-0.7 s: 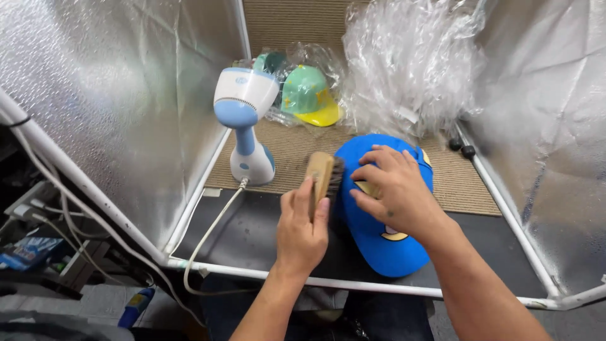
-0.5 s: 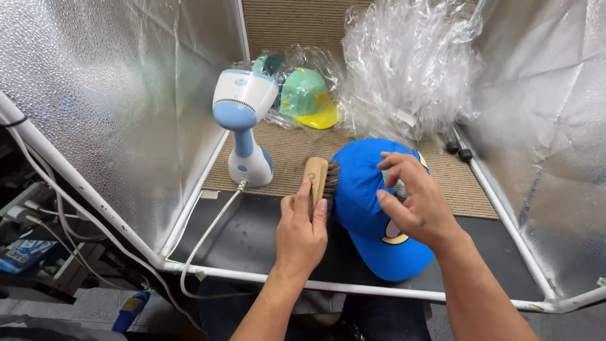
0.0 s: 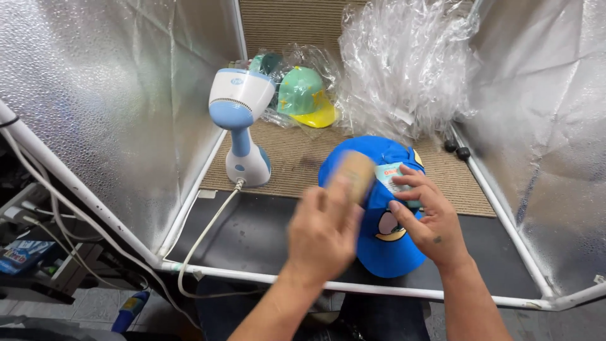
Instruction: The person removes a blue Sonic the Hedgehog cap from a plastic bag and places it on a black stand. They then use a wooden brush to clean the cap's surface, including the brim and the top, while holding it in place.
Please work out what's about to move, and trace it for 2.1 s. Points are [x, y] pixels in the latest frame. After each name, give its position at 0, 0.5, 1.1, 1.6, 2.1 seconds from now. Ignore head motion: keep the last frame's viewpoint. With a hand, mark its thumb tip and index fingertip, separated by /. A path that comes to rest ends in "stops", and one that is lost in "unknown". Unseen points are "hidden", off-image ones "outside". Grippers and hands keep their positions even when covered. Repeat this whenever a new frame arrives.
wooden cleaning brush: [349, 183] [352, 179] [337, 200] [340, 196] [314, 183]
left hand: [353, 206]/[343, 177] [356, 205]/[346, 177] [340, 220]/[312, 191] [341, 219]/[321, 191] [326, 209]/[299, 182]

